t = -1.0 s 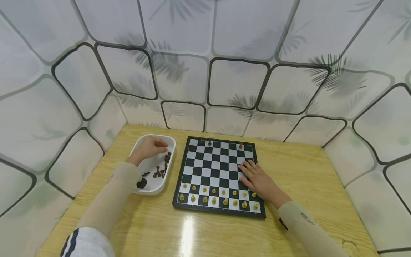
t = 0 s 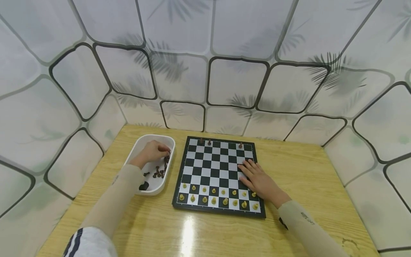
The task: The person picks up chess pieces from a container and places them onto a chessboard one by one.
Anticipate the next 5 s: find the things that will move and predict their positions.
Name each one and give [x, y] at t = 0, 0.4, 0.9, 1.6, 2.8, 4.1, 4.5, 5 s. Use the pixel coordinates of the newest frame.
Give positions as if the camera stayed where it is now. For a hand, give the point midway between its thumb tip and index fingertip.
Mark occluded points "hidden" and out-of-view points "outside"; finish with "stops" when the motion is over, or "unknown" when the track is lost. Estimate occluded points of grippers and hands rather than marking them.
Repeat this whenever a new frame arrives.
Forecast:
dark brown chess piece: [168, 154] [168, 154] [168, 154] [167, 151] [171, 135] [193, 134] [200, 134] [210, 135]
left hand: [170, 152] [168, 152] [170, 153] [168, 150] [173, 136] [195, 136] [202, 136] [212, 136]

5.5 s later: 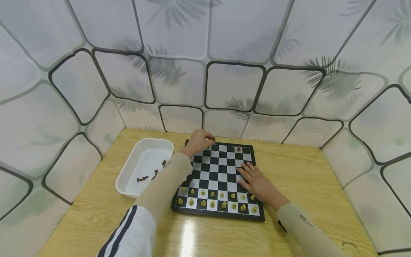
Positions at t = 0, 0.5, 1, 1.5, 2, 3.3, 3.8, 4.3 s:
left hand: [215, 141] [216, 144] [217, 145] [217, 146] [216, 146] [207, 135] [188, 132] [174, 136]

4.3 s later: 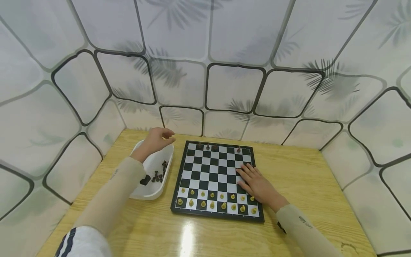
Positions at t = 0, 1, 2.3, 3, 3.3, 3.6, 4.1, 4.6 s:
left hand: [175, 136] [171, 151] [169, 160] [167, 165] stops

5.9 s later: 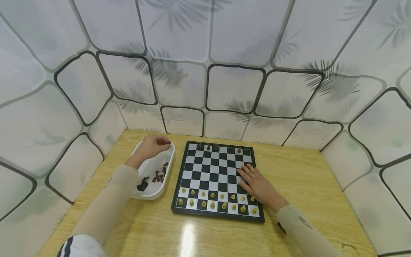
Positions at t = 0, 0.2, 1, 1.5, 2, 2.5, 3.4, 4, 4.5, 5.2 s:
dark brown chess piece: [169, 143] [170, 142] [185, 138] [189, 137] [192, 137] [192, 140] [192, 145] stops
left hand: [171, 144] [172, 143] [187, 140] [191, 139] [193, 139] [193, 141] [193, 144] [193, 144] [193, 144] [192, 140]

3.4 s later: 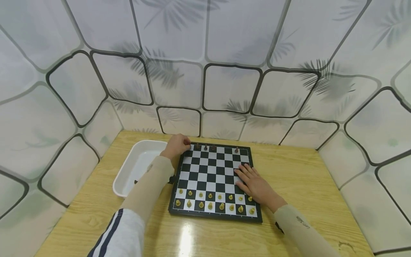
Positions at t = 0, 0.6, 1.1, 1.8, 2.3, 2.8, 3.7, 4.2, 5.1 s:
left hand: [190, 145] [190, 145] [190, 145] [189, 141] [176, 141] [164, 149] [164, 159] [164, 167] [163, 167]

